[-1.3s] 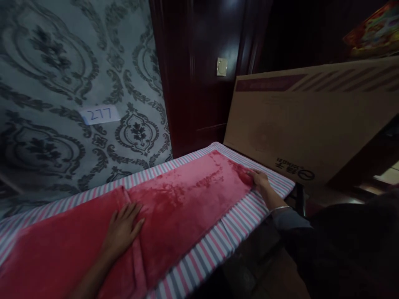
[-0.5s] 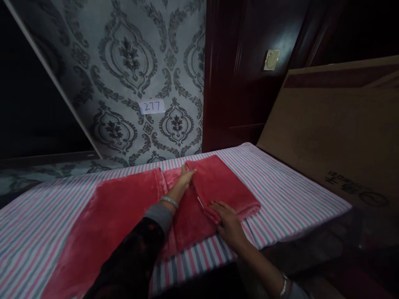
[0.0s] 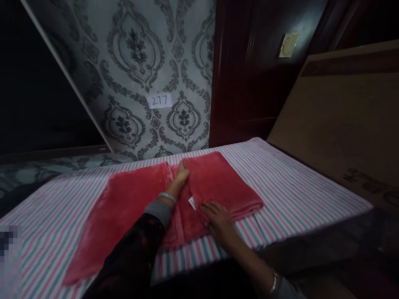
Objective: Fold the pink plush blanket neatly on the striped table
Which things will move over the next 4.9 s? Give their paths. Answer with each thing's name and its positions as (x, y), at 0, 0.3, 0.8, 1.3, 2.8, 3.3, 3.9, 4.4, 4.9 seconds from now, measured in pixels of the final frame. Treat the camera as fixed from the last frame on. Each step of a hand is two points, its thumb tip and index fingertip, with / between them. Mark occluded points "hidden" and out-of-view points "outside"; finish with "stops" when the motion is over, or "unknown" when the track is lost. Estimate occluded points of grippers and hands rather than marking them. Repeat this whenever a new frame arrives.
pink plush blanket: (171, 206) (172, 206) (174, 204) (174, 209) (149, 211) (147, 213) (141, 213) (135, 213) hidden
right hand: (212, 223)/(199, 208) (208, 224)/(196, 209) (204, 207)/(201, 189) (205, 211)/(201, 195) unknown

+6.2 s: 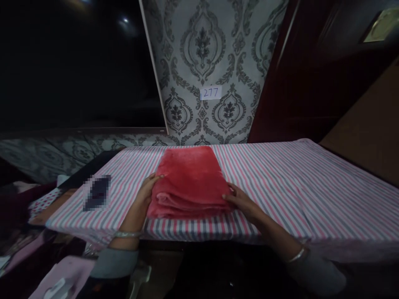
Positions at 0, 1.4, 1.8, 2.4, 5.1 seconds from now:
pink plush blanket: (190, 181) (215, 190) (216, 190) (206, 180) (210, 184)
left hand: (166, 173)/(163, 173) (176, 168)/(159, 169) (178, 165)/(173, 166) (173, 188)/(170, 185) (195, 176)/(189, 167)
right hand: (222, 193)/(220, 181) (248, 184)/(255, 178) (243, 190)/(250, 182) (238, 161)/(238, 158) (222, 189)/(221, 177)

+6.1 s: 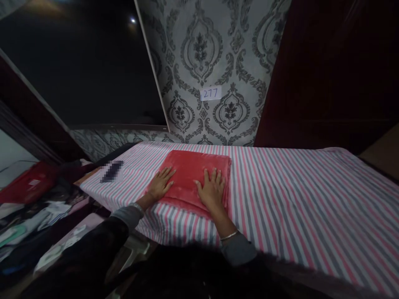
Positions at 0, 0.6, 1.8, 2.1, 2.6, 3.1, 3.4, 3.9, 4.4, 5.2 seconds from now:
left hand: (173, 182)/(176, 171) (173, 180)/(176, 171) (169, 177)/(173, 168) (175, 177)/(174, 166) (175, 180)/(175, 169) (178, 154)/(181, 151) (188, 155)/(188, 151) (188, 157)/(188, 154) (181, 157)/(182, 153) (177, 170)/(178, 162)
right hand: (198, 181)/(207, 170) (206, 195)/(209, 182) (211, 188)/(217, 176) (202, 175)/(211, 164) (203, 179)/(212, 169) (208, 153)/(214, 149) (208, 157)/(215, 154) (210, 162)/(216, 159) (210, 162)/(216, 159) (203, 173)/(207, 166)

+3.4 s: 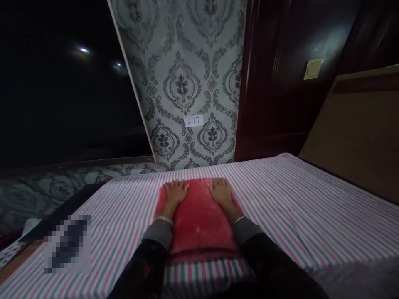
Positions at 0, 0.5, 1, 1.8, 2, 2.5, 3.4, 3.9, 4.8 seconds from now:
pink plush blanket: (198, 216) (198, 216) (198, 216) (198, 216) (198, 216) (198, 216) (198, 216) (198, 217) (201, 194)
left hand: (186, 184)/(183, 179) (185, 187)/(183, 183) (181, 189)/(178, 183) (181, 205)/(177, 196) (199, 231)/(199, 211) (193, 254)/(194, 224) (155, 256)/(159, 231) (152, 257)/(157, 232) (140, 194)/(141, 183)
right hand: (209, 182)/(213, 176) (211, 186)/(214, 181) (211, 186)/(215, 182) (212, 201)/(211, 191) (217, 237)/(212, 218) (229, 253)/(221, 225) (246, 251)/(237, 224) (246, 250)/(239, 225) (256, 173)/(255, 159)

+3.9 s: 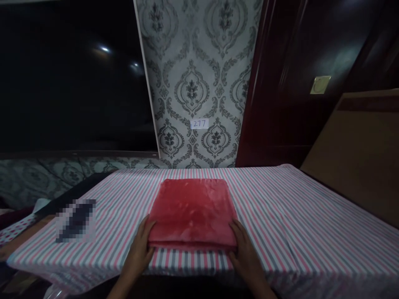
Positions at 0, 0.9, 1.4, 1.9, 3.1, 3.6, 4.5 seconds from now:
pink plush blanket: (193, 212) (196, 187) (198, 204) (198, 208) stops
left hand: (148, 242)/(154, 221) (145, 182)/(146, 172) (170, 169)/(167, 172) (173, 177)/(171, 180) (193, 185)/(189, 178) (179, 192)/(176, 184) (196, 221)/(195, 205)
right hand: (235, 248)/(230, 223) (249, 175)/(250, 162) (225, 165)/(224, 173) (222, 181)/(225, 181) (203, 183)/(207, 177) (219, 191)/(222, 183) (211, 219)/(212, 204)

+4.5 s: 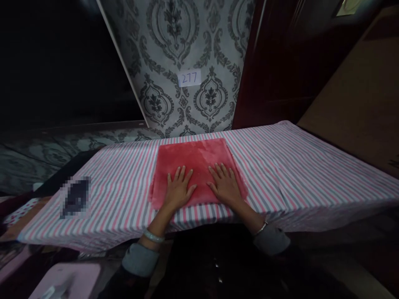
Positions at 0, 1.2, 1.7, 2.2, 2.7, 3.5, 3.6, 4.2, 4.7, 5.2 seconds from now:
left hand: (194, 185)/(192, 171) (159, 195)/(154, 196) (155, 193)/(152, 196) (152, 188)/(151, 191) (162, 199)/(161, 192) (156, 196)/(155, 197) (155, 195)/(154, 198) (156, 181)/(153, 189) (156, 169)/(154, 176) (158, 159)/(158, 167)
right hand: (208, 181)/(209, 168) (237, 185)/(239, 181) (238, 184)/(238, 184) (239, 182)/(238, 181) (235, 188)/(233, 182) (240, 185)/(243, 186) (243, 183)/(245, 188) (232, 167)/(235, 173) (227, 159)/(230, 165) (224, 151)/(225, 157)

